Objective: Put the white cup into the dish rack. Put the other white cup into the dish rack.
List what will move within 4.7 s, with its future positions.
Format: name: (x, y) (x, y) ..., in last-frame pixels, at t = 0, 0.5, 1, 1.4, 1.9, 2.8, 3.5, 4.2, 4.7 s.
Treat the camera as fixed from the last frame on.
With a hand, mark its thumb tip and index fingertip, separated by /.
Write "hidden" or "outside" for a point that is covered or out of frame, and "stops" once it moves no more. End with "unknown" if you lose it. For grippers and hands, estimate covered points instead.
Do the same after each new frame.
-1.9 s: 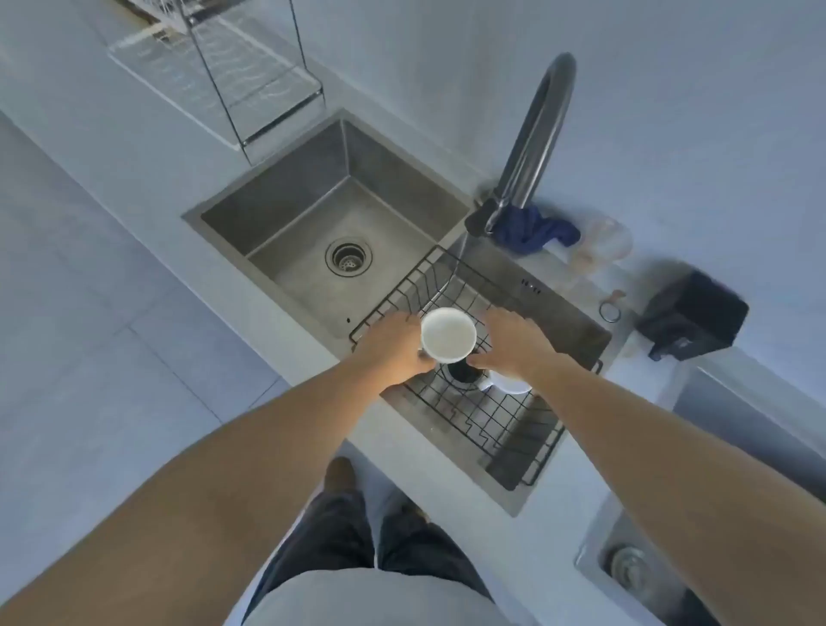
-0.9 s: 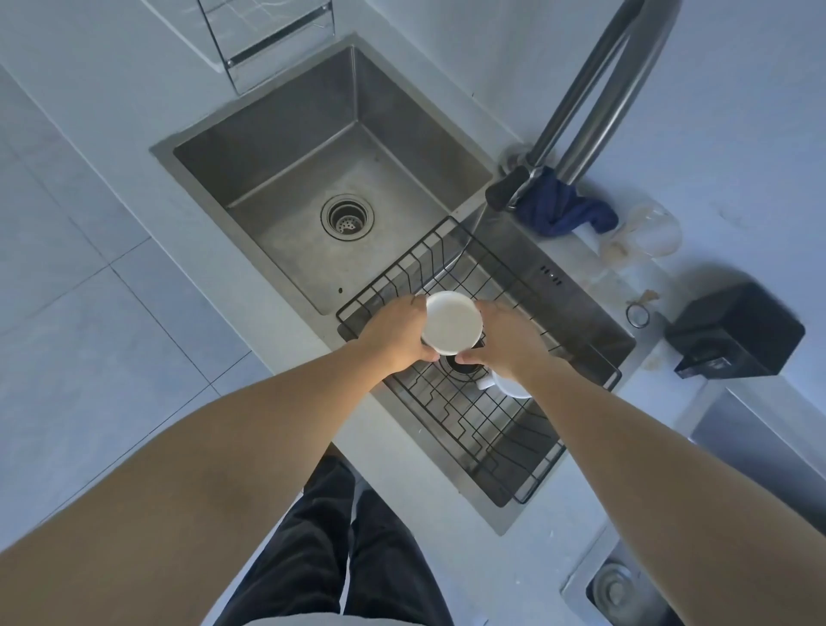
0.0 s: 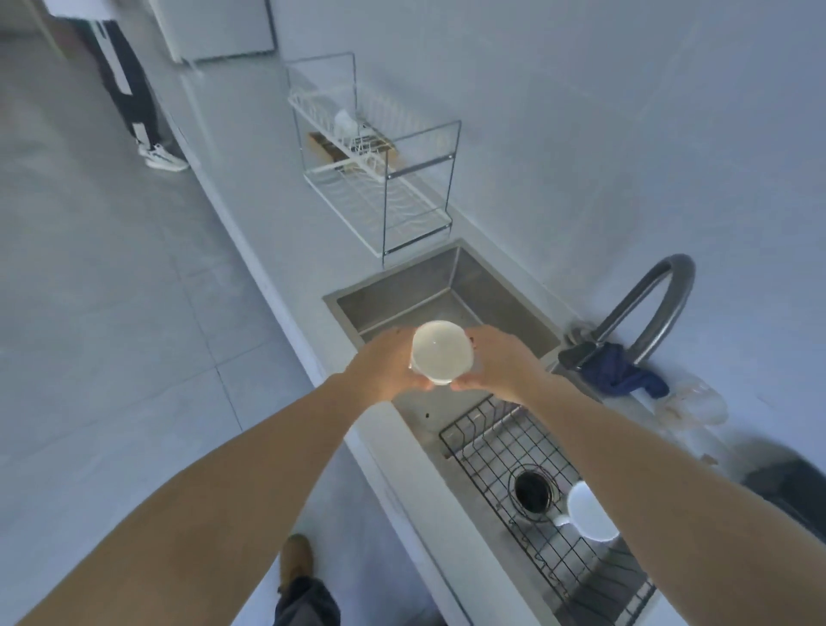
wide white cup: (441, 352) (307, 271) (287, 214) (308, 184) (333, 174) (353, 173) stops
left hand: (432, 386)/(427, 334) (293, 297)/(293, 258) (272, 234)/(273, 205) (292, 196)/(297, 174) (315, 181)/(329, 163) (333, 180)/(351, 167) (316, 182)/(340, 159) (309, 311)/(358, 287) (399, 413)/(455, 387)
right hand: (451, 391)/(454, 344) (309, 300)/(324, 264) (287, 237)/(302, 207) (305, 200)/(323, 179) (325, 184)/(345, 172) (344, 184)/(365, 173) (324, 196)/(362, 190) (315, 327)/(366, 326) (402, 444)/(465, 463)

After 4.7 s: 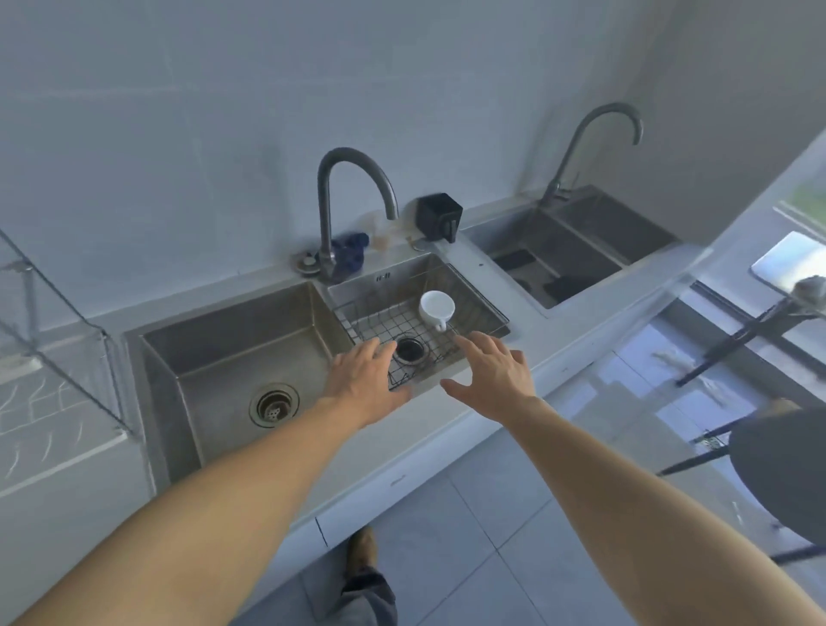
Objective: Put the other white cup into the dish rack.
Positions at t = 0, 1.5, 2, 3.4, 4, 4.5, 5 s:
small white mug: (436, 308) (441, 303) (439, 305) (393, 363) (203, 500) (8, 561) outside
left hand: (415, 382)/(390, 338) (443, 319)/(423, 299) (444, 320)/(431, 297) (423, 386)/(388, 353) (234, 542)/(174, 511) (16, 623)/outside outside
right hand: (441, 381)/(457, 336) (461, 310)/(451, 289) (454, 316)/(445, 294) (423, 369)/(385, 341) (249, 501)/(191, 473) (61, 566)/(6, 516) outside

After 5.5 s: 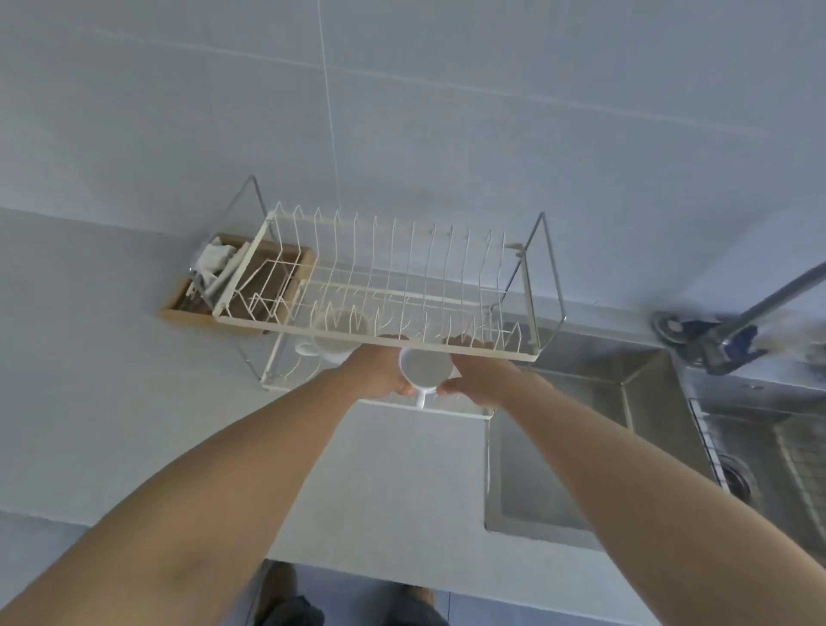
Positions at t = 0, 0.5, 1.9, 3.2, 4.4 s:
small white mug: (425, 365) (431, 350) (426, 342) stops
left hand: (406, 395)/(411, 373) (408, 371)/(413, 361) (308, 356)/(302, 344) (344, 365)/(332, 381) (343, 367)/(328, 384)
right hand: (438, 388)/(441, 345) (442, 371)/(446, 341) (411, 374)/(429, 385) (432, 376)/(432, 392) (425, 378)/(431, 394)

